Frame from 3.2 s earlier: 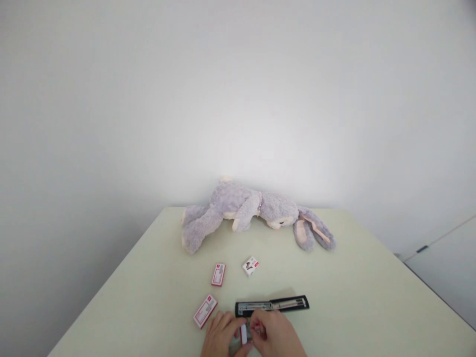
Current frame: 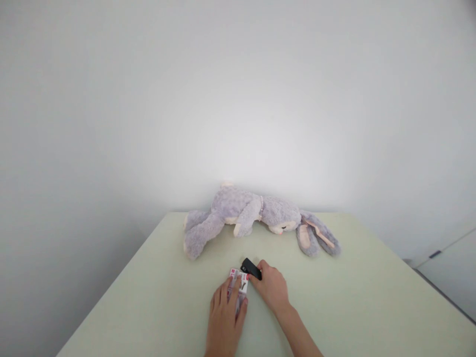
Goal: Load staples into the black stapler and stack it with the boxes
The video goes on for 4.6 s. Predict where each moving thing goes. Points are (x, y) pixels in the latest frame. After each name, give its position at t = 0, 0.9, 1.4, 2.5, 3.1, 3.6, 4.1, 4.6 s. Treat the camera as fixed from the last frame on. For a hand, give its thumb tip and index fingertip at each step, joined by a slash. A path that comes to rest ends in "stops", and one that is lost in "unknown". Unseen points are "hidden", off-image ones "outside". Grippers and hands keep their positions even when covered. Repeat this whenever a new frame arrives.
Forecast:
black stapler: (252, 270) (205, 308) (197, 288) (196, 301) stops
red and grey staple box: (239, 305) hidden hidden (181, 314) stops
white box with red border: (233, 278) (188, 289) (178, 285) stops
small white box with black picture: (242, 283) (197, 291) (187, 285) stops
left hand: (241, 301)/(240, 278) (191, 312)/(194, 290) (206, 317)/(207, 294) (247, 319)/(249, 294) stops
right hand: (256, 275)/(260, 274) (202, 323)/(201, 308) (250, 313)/(249, 292) (271, 327)/(269, 301) stops

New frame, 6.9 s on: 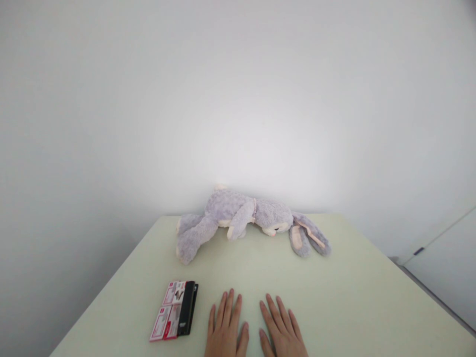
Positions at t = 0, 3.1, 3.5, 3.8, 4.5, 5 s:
red and grey staple box: (173, 321) (253, 341) (267, 334) (247, 340) (267, 336) (265, 342)
right hand: (265, 329)/(261, 303) (260, 335)/(267, 347) (281, 328)/(283, 331) (262, 337)/(254, 342) (286, 353)/(273, 336) (274, 348)/(262, 329)

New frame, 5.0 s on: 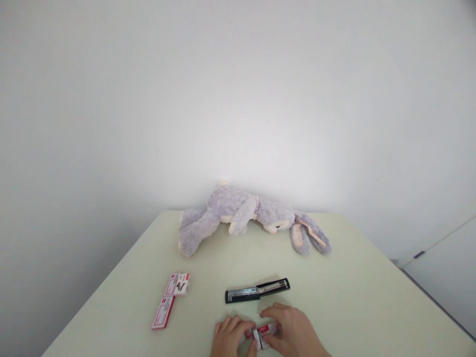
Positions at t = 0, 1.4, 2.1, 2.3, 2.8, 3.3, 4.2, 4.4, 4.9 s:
black stapler: (257, 292) (265, 302) (266, 303) (267, 303) (253, 305) (250, 302) (256, 317) stops
red and grey staple box: (263, 334) (260, 332) (260, 332) (260, 332) (260, 332) (260, 332) (236, 325) (240, 323) (241, 322)
white box with red border: (163, 312) (163, 312) (163, 312) (163, 312) (163, 312) (163, 312) (163, 312) (163, 312) (172, 320)
left hand: (252, 347)/(256, 330) (247, 317)/(245, 303) (248, 320)/(246, 305) (247, 320)/(246, 304) (248, 320)/(247, 305) (235, 316)/(244, 304) (230, 351)/(239, 314) (242, 348)/(244, 305) (174, 323)/(171, 304)
right hand: (272, 340)/(260, 322) (253, 306)/(247, 305) (257, 317)/(253, 312) (266, 325)/(265, 325) (259, 305)/(267, 304) (255, 311)/(250, 303) (255, 316)/(254, 313) stops

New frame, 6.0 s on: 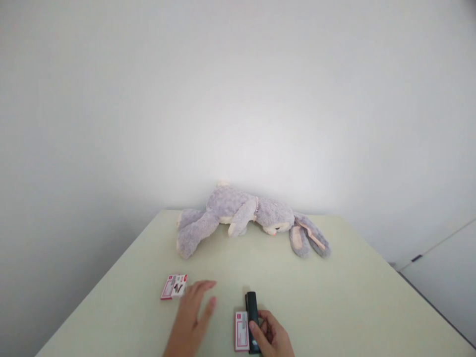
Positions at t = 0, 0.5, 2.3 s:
white box with red border: (168, 287) (175, 333) (249, 329)
small white box with black picture: (178, 286) (178, 286) (247, 298)
left hand: (211, 305)/(213, 283) (173, 346)/(183, 312) (244, 310)/(249, 309)
right hand: (252, 321)/(250, 318) (251, 321)/(250, 318) (260, 351)/(259, 312)

